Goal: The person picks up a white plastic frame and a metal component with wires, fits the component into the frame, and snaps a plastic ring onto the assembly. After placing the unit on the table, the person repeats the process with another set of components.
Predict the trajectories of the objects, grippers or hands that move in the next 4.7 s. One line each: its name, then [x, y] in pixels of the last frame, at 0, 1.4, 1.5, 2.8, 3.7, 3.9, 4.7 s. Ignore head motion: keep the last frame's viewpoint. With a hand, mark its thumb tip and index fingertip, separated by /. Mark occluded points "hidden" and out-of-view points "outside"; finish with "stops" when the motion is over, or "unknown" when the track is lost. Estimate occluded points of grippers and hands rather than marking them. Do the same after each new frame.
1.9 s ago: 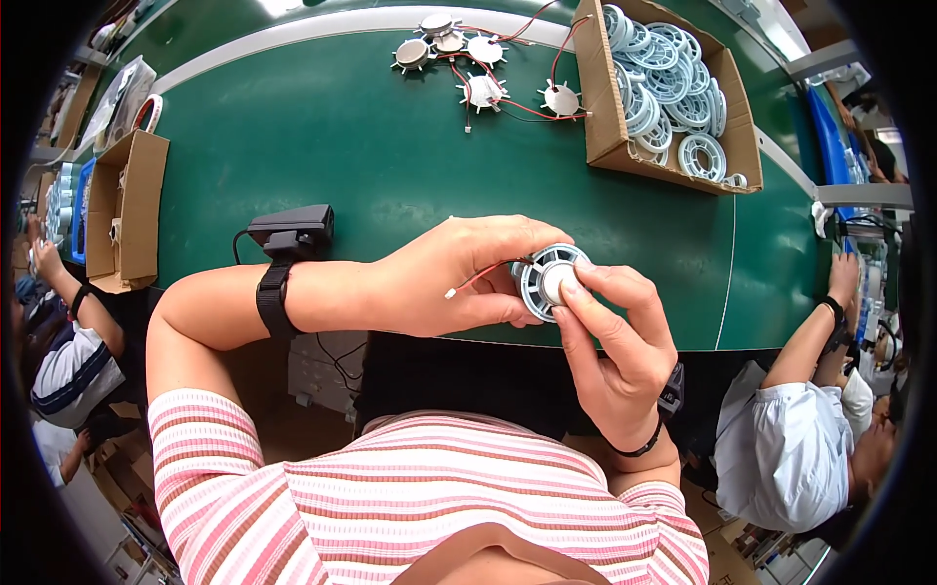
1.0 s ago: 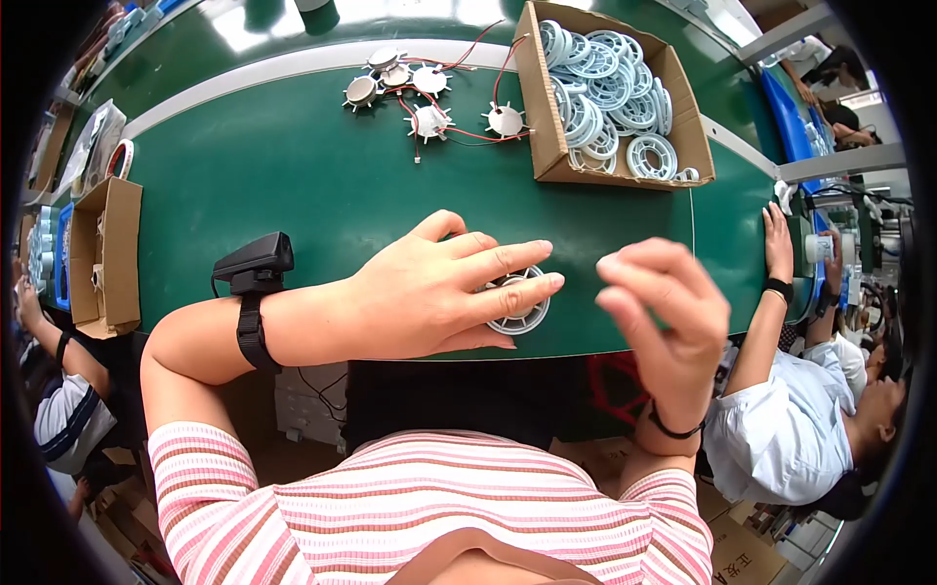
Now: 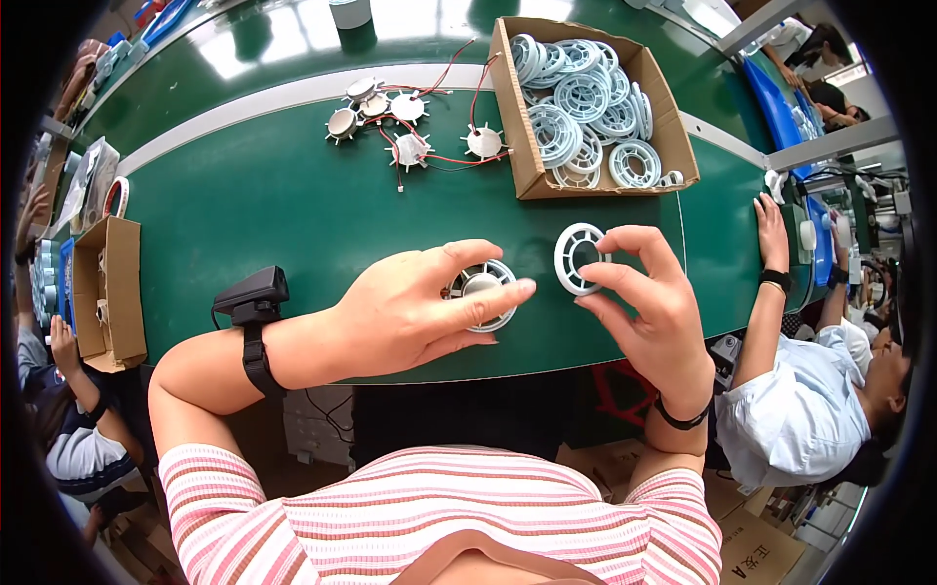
light blue cylindrical housing with wires: [482, 294] [747, 238] [747, 238] hidden hidden hidden hidden
light blue spoked plastic ring: [581, 259] [758, 236] [758, 236] hidden hidden hidden hidden
left hand: [480, 341]/[528, 286] [453, 261]/[467, 247] [447, 245]/[458, 233] [437, 77]/[442, 70] [431, 86]/[433, 89] [437, 90]/[440, 93] [351, 56]/[380, 84]
right hand: [595, 300]/[594, 272] [650, 208]/[661, 171] [648, 210]/[658, 173] outside outside outside outside

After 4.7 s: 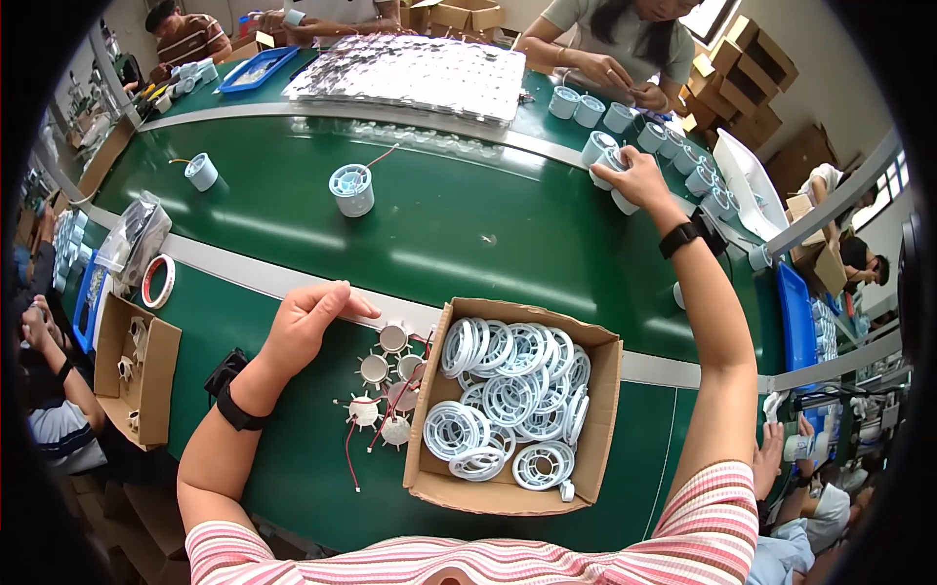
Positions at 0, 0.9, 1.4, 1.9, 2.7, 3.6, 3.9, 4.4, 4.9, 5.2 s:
light blue cylindrical housing with wires: [599, 151] [238, 353] [234, 371] stops
light blue cylindrical housing with wires: hidden [282, 313] [282, 349] stops
light blue cylindrical housing with wires: [611, 167] [278, 381] [262, 422] stops
light blue cylindrical housing with wires: [628, 197] [472, 299] [304, 404] stops
light blue cylindrical housing with wires: hidden hidden hidden hidden hidden hidden [672, 201] [732, 198] [318, 293] [294, 319]
light blue cylindrical housing with wires: hidden hidden hidden hidden hidden hidden hidden [729, 150] [316, 238] [286, 274]
left hand: [344, 289]/[367, 315] [270, 389]/[255, 309] [220, 337]/[233, 291] [250, 320]/[299, 305] [211, 261]/[240, 247] [214, 265]/[241, 251] [227, 263]/[253, 251] [248, 260]/[274, 258] [251, 248]/[300, 267] [225, 225]/[285, 231]
right hand: [594, 167]/[620, 157] [298, 404]/[277, 344] [310, 411]/[277, 345] [725, 293]/[744, 278] [660, 169]/[676, 150] [658, 161]/[687, 160] [660, 201]/[682, 186] [740, 149]/[720, 143] [348, 311]/[316, 262] [316, 340]/[284, 286]

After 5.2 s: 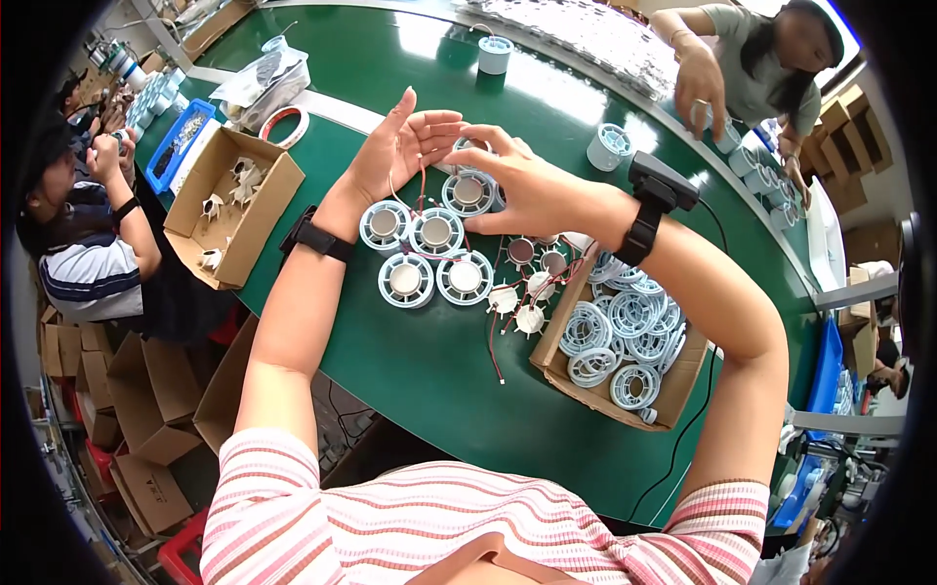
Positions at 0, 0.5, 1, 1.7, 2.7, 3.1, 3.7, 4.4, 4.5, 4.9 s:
light blue cylindrical housing with wires: [468, 192] [457, 214] stops
light blue cylindrical housing with wires: [471, 149] [490, 177] stops
light blue cylindrical housing with wires: hidden hidden hidden [733, 160] [669, 146] [434, 130] [402, 194] stops
light blue cylindrical housing with wires: hidden hidden hidden hidden hidden [440, 99] [405, 152] stops
light blue cylindrical housing with wires: hidden hidden hidden hidden hidden hidden hidden [768, 185] [762, 185] [744, 171]
left hand: [406, 88]/[459, 116] [413, 97]/[463, 129] [411, 111]/[465, 138] [404, 125]/[451, 145] [434, 129]/[472, 154] [335, 83]/[390, 90] [382, 115]/[417, 130] [355, 112]/[394, 124] [358, 112]/[394, 125] [364, 113]/[397, 129]
right hand: [472, 221]/[456, 161] [508, 222]/[548, 255] [720, 162]/[731, 167] [721, 162]/[759, 156] [652, 159]/[672, 128] [432, 167]/[423, 113] [566, 106]/[570, 92] [758, 174]/[777, 186] [753, 173]/[775, 183] [735, 159]/[758, 169]

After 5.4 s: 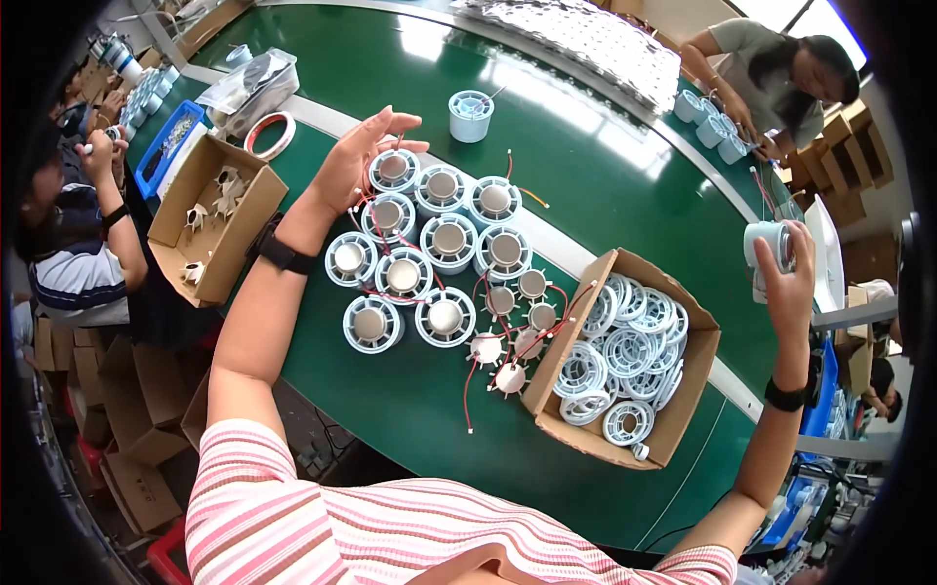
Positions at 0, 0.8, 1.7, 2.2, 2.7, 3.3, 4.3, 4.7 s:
light blue cylindrical housing with wires: [769, 246] [377, 388] [377, 388] [377, 388] [377, 388] [377, 388] [377, 388] [366, 360]
light blue cylindrical housing with wires: [766, 285] [411, 337] stops
light blue cylindrical housing with wires: hidden hidden [456, 399] [483, 461] [534, 475] [546, 487] [559, 504] [695, 476]
light blue spoked plastic ring: hidden hidden [588, 397] [588, 502] [569, 472] [549, 493] [566, 507] [706, 478]
left hand: [385, 110]/[418, 121] [391, 89]/[405, 89] [456, 422]/[459, 380] [460, 465]/[505, 445] [508, 490]/[550, 444] [522, 496]/[565, 460] [531, 514]/[562, 481] [366, 381]/[364, 343]
right hand: [757, 244]/[779, 225] [376, 399]/[368, 342] [605, 369]/[612, 353] [605, 478]/[602, 471] [552, 479]/[585, 453] [534, 504]/[581, 466] [559, 507]/[573, 484] [693, 474]/[717, 460]

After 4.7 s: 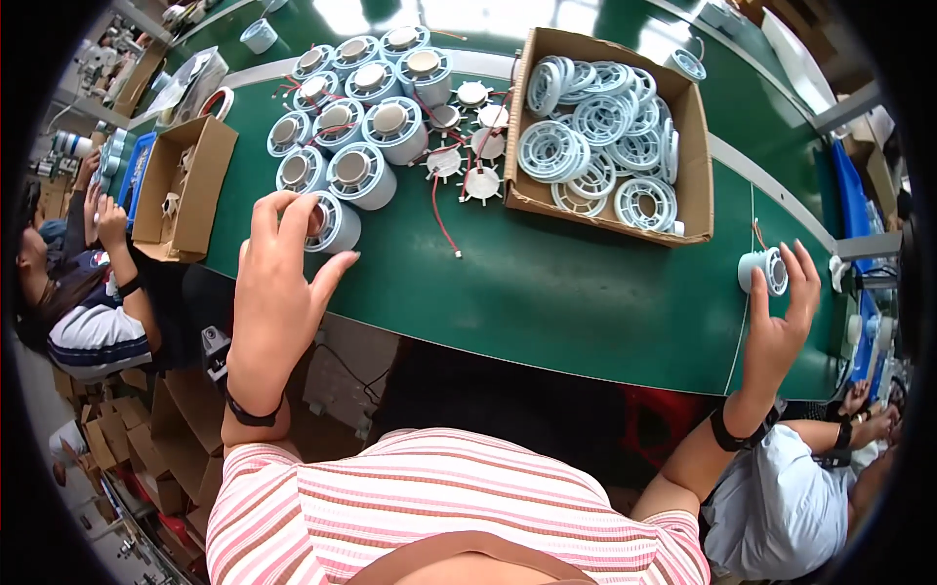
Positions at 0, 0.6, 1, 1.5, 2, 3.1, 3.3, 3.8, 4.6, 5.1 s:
light blue cylindrical housing with wires: [328, 222] [532, 288] [541, 268] [543, 270] [557, 281] [605, 294] [720, 273] [765, 257] stops
light blue cylindrical housing with wires: [360, 175] [360, 175] [360, 175] [360, 175] [360, 175] [360, 175] [363, 174] [465, 277] [543, 284] [552, 288]
light blue spoked plastic ring: hidden [559, 146] [632, 273] [604, 307] [561, 286] [627, 307] [738, 279] [777, 268] stops
light blue spoked plastic ring: hidden hidden [547, 155] [547, 155] [547, 155] [547, 155] [547, 155] [548, 155] [634, 294] [625, 299]
left hand: [344, 258]/[323, 208] [507, 318]/[541, 255] [520, 299]/[559, 222] [525, 309]/[557, 241] [536, 321]/[570, 253] [496, 303]/[516, 243] [360, 208]/[356, 154] [447, 305]/[478, 238] [512, 318]/[561, 257] [531, 322]/[572, 262]
right hand: [760, 276]/[779, 246] [570, 127]/[572, 112] [631, 300]/[631, 290] [596, 335]/[597, 294] [541, 317]/[589, 222] [599, 329]/[628, 270] [701, 292]/[746, 250] [556, 140]/[564, 124] [657, 305]/[669, 284] [605, 331]/[637, 270]

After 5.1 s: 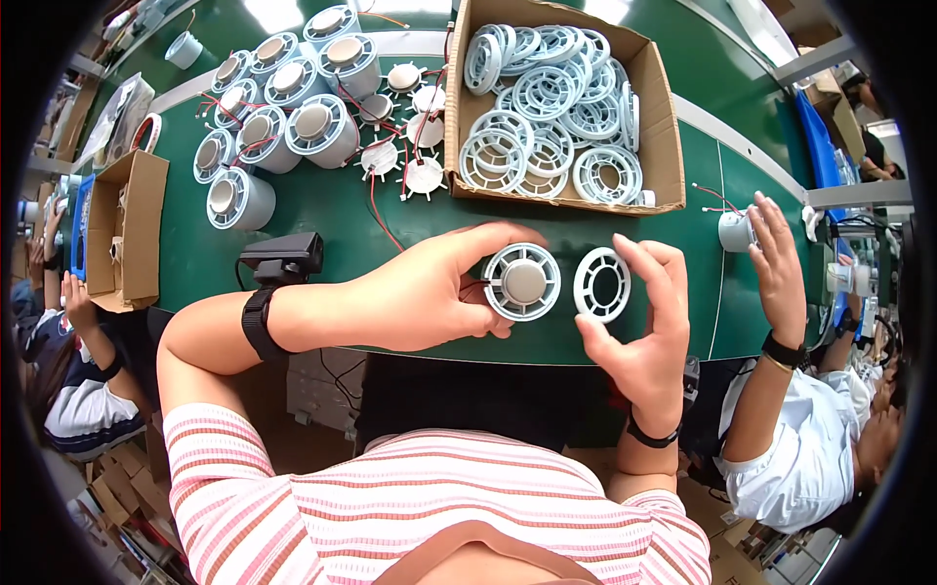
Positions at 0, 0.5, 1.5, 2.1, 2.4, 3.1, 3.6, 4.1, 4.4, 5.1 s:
light blue cylindrical housing with wires: [239, 199] [239, 199] [239, 199] [237, 198] [301, 217] [494, 281] [515, 283] [510, 294] [521, 296] [521, 296]
light blue cylindrical housing with wires: [521, 281] [530, 286] [530, 286] [688, 265] [759, 247] [759, 247] hidden hidden hidden hidden
light blue spoked plastic ring: [602, 285] [532, 287] [533, 285] [703, 266] [771, 246] [771, 246] hidden hidden hidden hidden
light blue spoked plastic ring: hidden hidden hidden hidden hidden [598, 236] [582, 279] [569, 282] [521, 295] [523, 299]
left hand: [503, 318]/[539, 248] [516, 323]/[544, 251] [528, 302]/[546, 260] [256, 216]/[229, 177] [296, 258]/[279, 196] [462, 305]/[499, 240] [495, 326]/[533, 248] [504, 321]/[535, 252] [507, 334]/[534, 265] [509, 334]/[543, 261]
right hand: [583, 316]/[611, 250] [514, 318]/[555, 249] [518, 329]/[544, 252] [681, 276]/[702, 237] [616, 160]/[620, 143] [610, 261]/[609, 257] [580, 309]/[582, 273] [549, 315]/[588, 235] [504, 335]/[532, 254] [498, 334]/[546, 252]

